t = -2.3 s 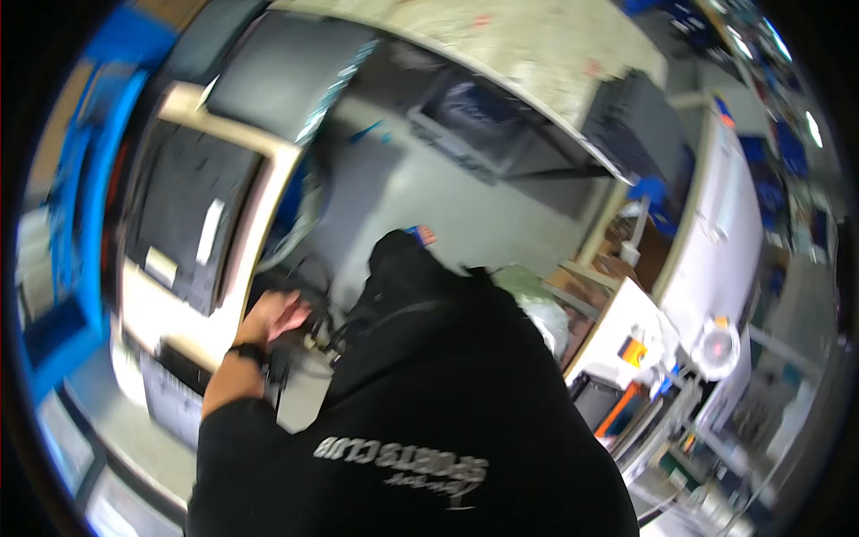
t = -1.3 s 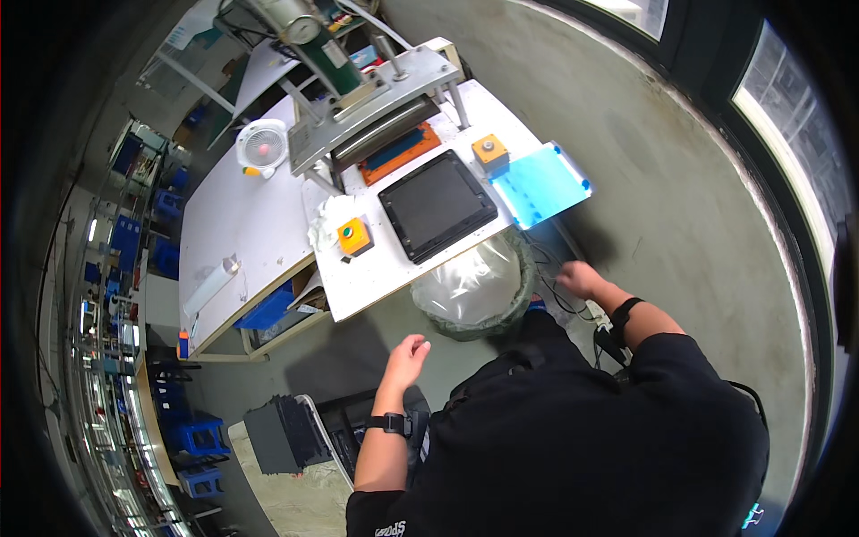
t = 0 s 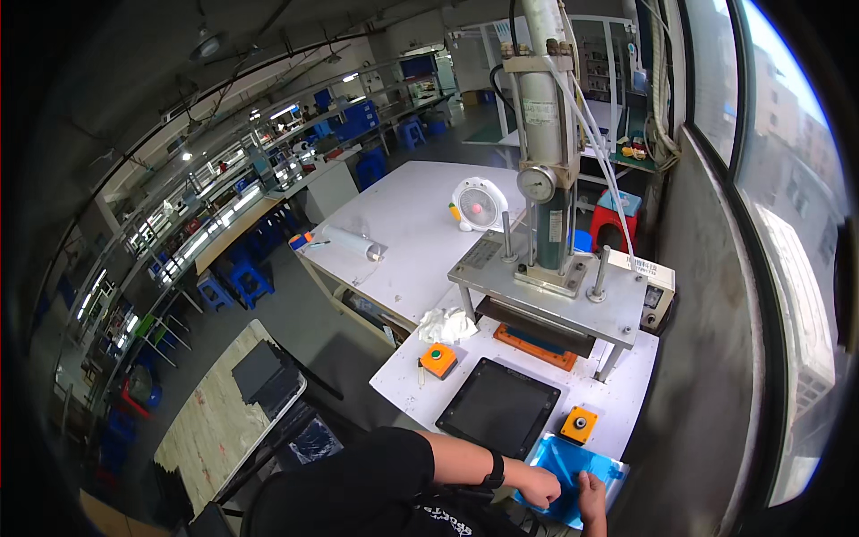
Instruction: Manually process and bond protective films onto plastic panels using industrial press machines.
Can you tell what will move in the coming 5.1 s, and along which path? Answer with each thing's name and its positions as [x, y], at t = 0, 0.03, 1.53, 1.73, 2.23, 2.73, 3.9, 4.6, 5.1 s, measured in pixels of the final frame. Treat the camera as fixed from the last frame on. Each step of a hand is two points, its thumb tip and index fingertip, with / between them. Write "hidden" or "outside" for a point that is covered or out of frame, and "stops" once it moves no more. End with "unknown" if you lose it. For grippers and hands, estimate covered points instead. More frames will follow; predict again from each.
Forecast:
blue protective film: [573, 479] [572, 479] [422, 393] [389, 357] [429, 399] [432, 367] [496, 390] [498, 406] [501, 407]
clear backing sheet: hidden hidden hidden hidden [431, 370] [399, 364] hidden [375, 403] [423, 425]
left hand: [537, 514]/[543, 502] [536, 512]/[544, 500] [434, 394]/[438, 398] [445, 410]/[445, 410] [424, 393]/[418, 403] [382, 364]/[375, 373] [356, 393]/[352, 396] [437, 423]/[434, 421] [428, 442]/[428, 440]
right hand: [583, 474]/[577, 479] [583, 476]/[577, 480] [445, 415]/[450, 394] [432, 412]/[440, 397] [460, 390]/[463, 399] [476, 360]/[479, 370] [544, 405]/[543, 413] [528, 440]/[530, 446] [532, 446]/[539, 453]

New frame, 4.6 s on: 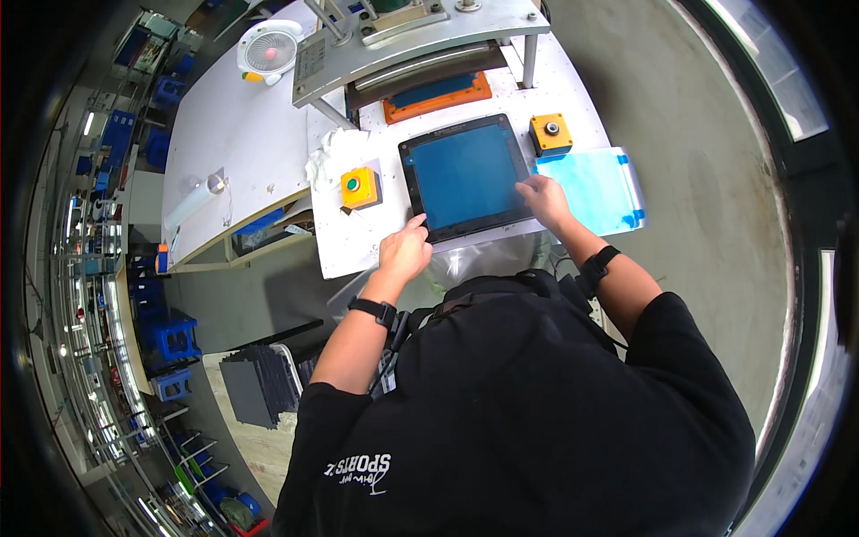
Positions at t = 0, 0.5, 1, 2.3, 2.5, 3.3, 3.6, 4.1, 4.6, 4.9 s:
blue protective film: [466, 175] [467, 175] [461, 175] [451, 191] stops
clear backing sheet: [354, 291] [415, 263] [472, 265] hidden hidden hidden hidden hidden hidden hidden
dark grey flat panel: [246, 391] [246, 391] [246, 391] [246, 387] [254, 392] [141, 327] [334, 173] [440, 186] [452, 190] [476, 192]
left hand: [423, 247]/[418, 248] [436, 272]/[433, 271] [469, 270]/[463, 265] [262, 348]/[241, 357] [270, 356]/[255, 363] [146, 365]/[144, 361] [305, 247]/[299, 239] [402, 220]/[397, 209] [417, 230]/[413, 233] [432, 223]/[427, 223]
right hand: [518, 186]/[524, 191] [525, 190]/[536, 192] [532, 191]/[547, 195] [535, 147]/[549, 157] [533, 168]/[543, 174] [463, 178]/[457, 162] [416, 195]/[406, 160] [504, 187]/[505, 179] [510, 197]/[518, 195] [526, 206]/[530, 201]

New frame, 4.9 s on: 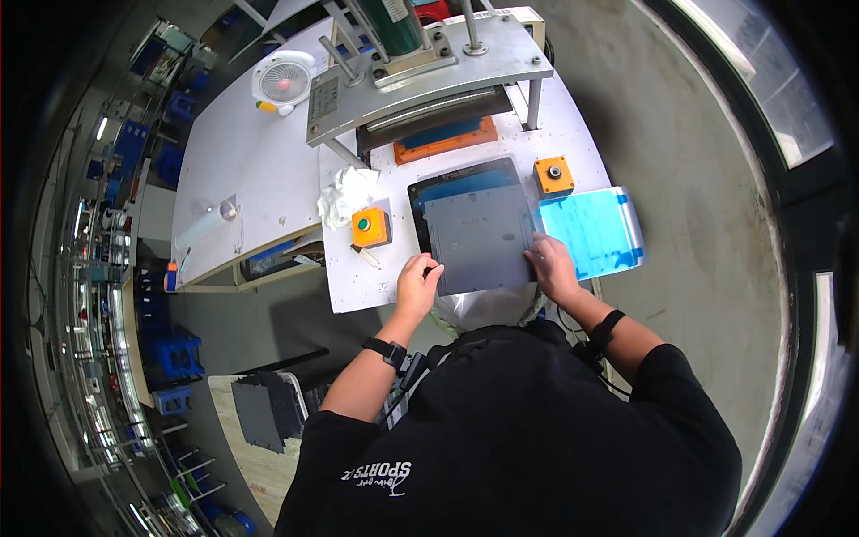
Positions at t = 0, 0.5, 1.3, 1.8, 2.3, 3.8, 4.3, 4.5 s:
dark grey flat panel: [481, 239] [467, 220] [460, 215] [476, 221] [471, 218] [613, 185] [693, 240] [679, 229]
dark textured flat panel: [442, 133] [442, 133] [442, 133] [442, 133] [442, 133] [442, 133] [448, 148] [442, 156]
blue protective film: [442, 133] [442, 133] [442, 133] [442, 133] [442, 133] [442, 133] [412, 178] [395, 205]
left hand: [439, 267]/[433, 267] [430, 250]/[424, 249] [433, 250]/[427, 248] [449, 254]/[439, 251] [445, 243]/[438, 238] [437, 179]/[439, 175] [440, 147]/[444, 148] [442, 151]/[446, 149]
right hand: [529, 251]/[532, 247] [513, 230]/[517, 226] [512, 224]/[516, 215] [461, 235]/[455, 204] [473, 221]/[472, 175] [663, 200]/[655, 191] [726, 267]/[724, 258] [715, 248]/[711, 241]

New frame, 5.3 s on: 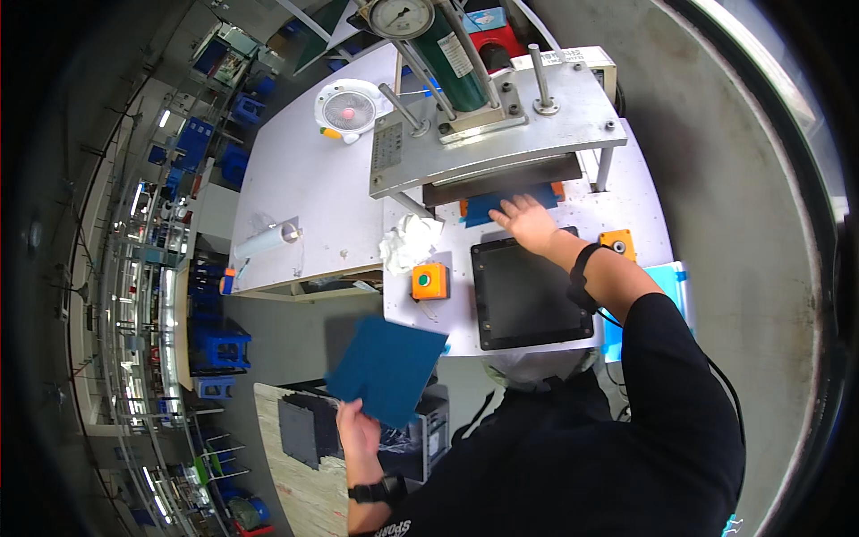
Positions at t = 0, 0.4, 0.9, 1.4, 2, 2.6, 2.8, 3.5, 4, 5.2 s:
dark textured flat panel: [385, 371] [379, 421] [368, 417] [402, 397] [462, 445] outside outside outside outside outside
blue protective film: [385, 371] [379, 421] [368, 417] [402, 397] [462, 445] outside outside outside outside outside
left hand: [361, 400]/[358, 379] [361, 451]/[358, 444] [361, 436]/[356, 432] [403, 410]/[399, 400] [380, 488]/[375, 459] outside outside outside outside outside
right hand: [513, 225]/[495, 212] [513, 203]/[496, 192] [563, 227]/[561, 198] [550, 250]/[550, 228] [405, 394]/[428, 383] [361, 521]/[360, 514] outside outside outside outside

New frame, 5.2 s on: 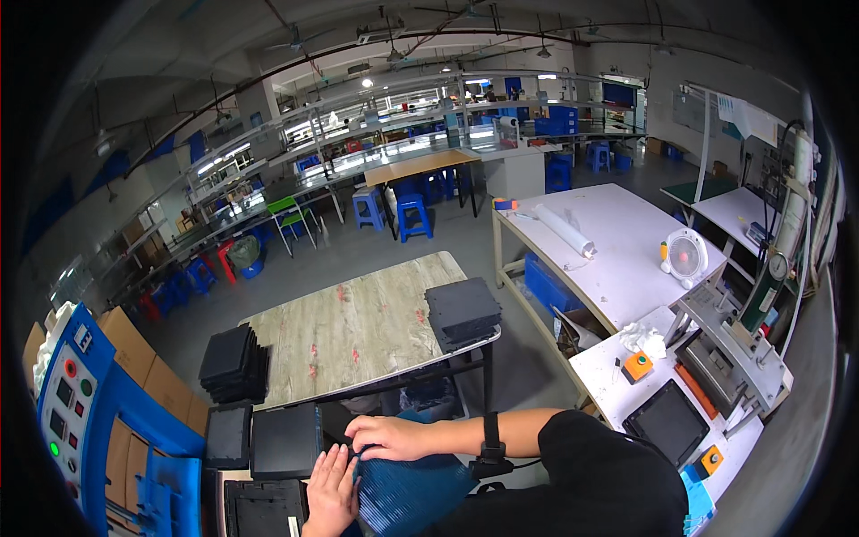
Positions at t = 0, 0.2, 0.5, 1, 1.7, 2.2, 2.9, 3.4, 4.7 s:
dark textured flat panel: [409, 486] [412, 485] [419, 478] [424, 467] [426, 467] [391, 434] [383, 475] hidden [426, 459]
blue protective film: [409, 486] [412, 485] [419, 478] [428, 471] [433, 475] [407, 440] [395, 460] [416, 457] [502, 407]
left hand: [357, 483]/[357, 460] [363, 481]/[360, 457] [365, 479]/[372, 459] [382, 483]/[387, 466] [390, 493]/[396, 483] [392, 483]/[398, 464] [340, 422]/[379, 427] unknown
right hand: [368, 457]/[360, 448] [373, 463]/[375, 457] [387, 444]/[386, 433] [424, 435]/[414, 433] [461, 461]/[444, 456] [398, 424]/[394, 442] [387, 474]/[395, 480] [402, 467]/[405, 473] [522, 387]/[515, 393]

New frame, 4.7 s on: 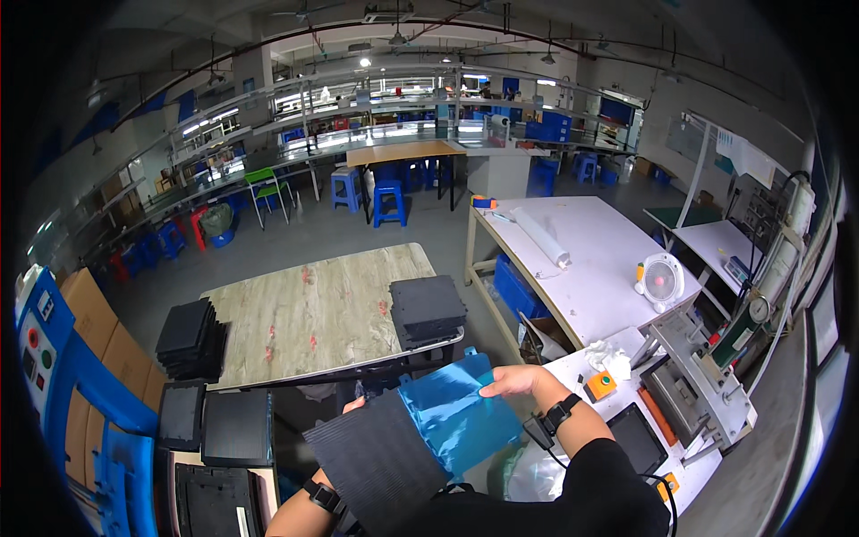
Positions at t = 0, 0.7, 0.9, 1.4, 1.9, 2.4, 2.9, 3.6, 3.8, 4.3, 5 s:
dark textured flat panel: [376, 463] [224, 524] outside outside outside [219, 521] [224, 521] [215, 521] [215, 521] [215, 521] hidden
blue protective film: [459, 412] [391, 432] [356, 470] hidden hidden hidden hidden hidden hidden hidden hidden
left hand: [340, 391]/[395, 398] [175, 491]/[192, 458] outside/[154, 526] unknown
right hand: [481, 394]/[474, 398] [409, 427]/[413, 431] [367, 465]/[370, 467] [313, 511]/[318, 512] [215, 502]/[218, 507] [227, 493]/[216, 491] [236, 494]/[231, 495] [218, 437]/[221, 438] [212, 471]/[216, 472] [206, 517]/[204, 518] [183, 472]/[181, 475]

